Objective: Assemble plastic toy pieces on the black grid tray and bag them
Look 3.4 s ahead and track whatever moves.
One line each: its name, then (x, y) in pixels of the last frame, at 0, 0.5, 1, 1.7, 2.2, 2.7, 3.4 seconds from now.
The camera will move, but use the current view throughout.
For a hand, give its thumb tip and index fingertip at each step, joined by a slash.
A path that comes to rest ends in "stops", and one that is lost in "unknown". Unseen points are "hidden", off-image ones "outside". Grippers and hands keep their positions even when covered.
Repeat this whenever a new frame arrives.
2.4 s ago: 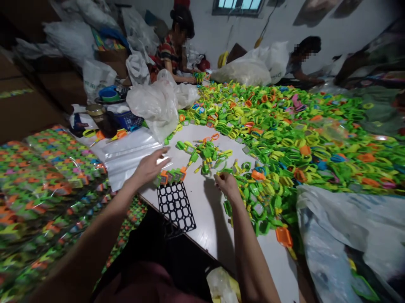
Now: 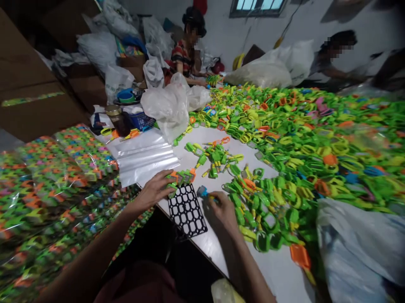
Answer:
blue plastic toy piece: (202, 193) (206, 193) (182, 183) hidden hidden hidden hidden
green plastic toy piece: (213, 172) (213, 172) (213, 172) (210, 165) (198, 189) (201, 192) hidden
left hand: (173, 188)/(176, 182) (181, 174)/(182, 169) (188, 181)/(182, 169) (184, 173)/(183, 166) (184, 175)/(185, 167) stops
right hand: (213, 196)/(211, 196) (189, 196)/(190, 192) (176, 194)/(176, 189) (201, 168)/(202, 166) (198, 202)/(200, 190) (194, 200)/(197, 193) unknown

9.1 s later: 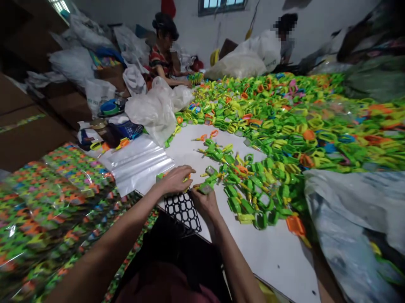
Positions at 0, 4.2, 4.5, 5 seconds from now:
black grid tray: (182, 209) (185, 204) (186, 202) (182, 202)
orange plastic toy piece: (242, 169) (242, 169) (239, 168) (196, 201)
left hand: (190, 179)/(195, 173) (172, 195)/(171, 199) (173, 194)/(171, 198) (164, 192)/(162, 184)
right hand: (192, 190)/(193, 194) (221, 169)/(214, 164) (241, 165)/(243, 166) (200, 201)/(199, 202)

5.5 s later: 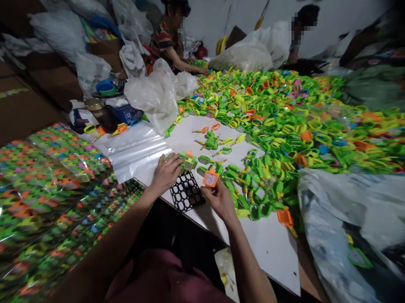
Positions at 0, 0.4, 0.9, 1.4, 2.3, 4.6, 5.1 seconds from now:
black grid tray: (186, 191) (185, 195) (185, 193) (183, 197) (179, 196) hidden hidden
orange plastic toy piece: (210, 179) (184, 181) (178, 172) (178, 173) (177, 174) hidden hidden
green plastic toy piece: (202, 172) (202, 172) (202, 171) (195, 173) (183, 177) hidden hidden
left hand: (180, 166)/(184, 162) (184, 174)/(184, 164) (182, 173)/(181, 165) (183, 169)/(187, 167) (188, 181)/(187, 169) unknown
right hand: (200, 188)/(201, 187) (177, 185)/(175, 183) (206, 176)/(203, 175) unknown

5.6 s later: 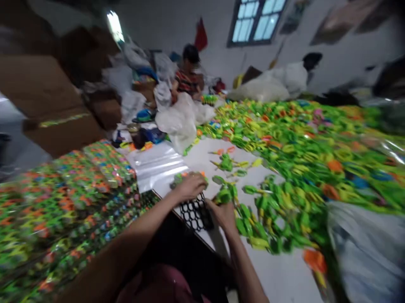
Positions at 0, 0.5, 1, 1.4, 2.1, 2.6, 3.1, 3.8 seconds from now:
black grid tray: (194, 212) (197, 213) (194, 213) (196, 215) (204, 206) (200, 203) (197, 205) (195, 209)
green plastic toy piece: (223, 197) (205, 196) (204, 198) hidden hidden hidden hidden hidden
orange plastic toy piece: (220, 151) (220, 151) (220, 151) (220, 151) (216, 149) (214, 148) (219, 186) (205, 190)
left hand: (206, 189)/(208, 190) (210, 200)/(209, 188) (210, 198)/(208, 189) (208, 194)/(207, 189) (210, 197)/(208, 187) (204, 192)/(206, 183) (206, 192)/(207, 182) (202, 195)/(208, 190)
right hand: (207, 198)/(211, 202) (202, 200)/(201, 198) (201, 201)/(199, 201) (208, 202)/(204, 200) (217, 170)/(215, 170) (219, 155)/(221, 153) (203, 195)/(202, 197) (201, 198)/(198, 194)

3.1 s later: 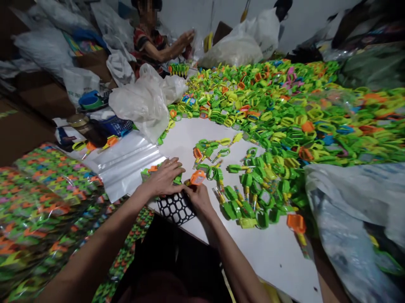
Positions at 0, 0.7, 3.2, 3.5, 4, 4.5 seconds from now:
orange plastic toy piece: (198, 178) (182, 187) (186, 185) stops
orange plastic toy piece: (197, 154) (197, 154) (190, 158) stops
green plastic toy piece: hidden hidden hidden (196, 153) (194, 210) (176, 210)
left hand: (184, 186)/(184, 173) (181, 192)/(187, 184) (152, 170)/(147, 161) (173, 177)/(165, 167) stops
right hand: (183, 188)/(182, 190) (181, 193)/(178, 188) (198, 163)/(198, 161) (200, 159)/(202, 160) (177, 215)/(179, 215) (173, 217)/(169, 215)

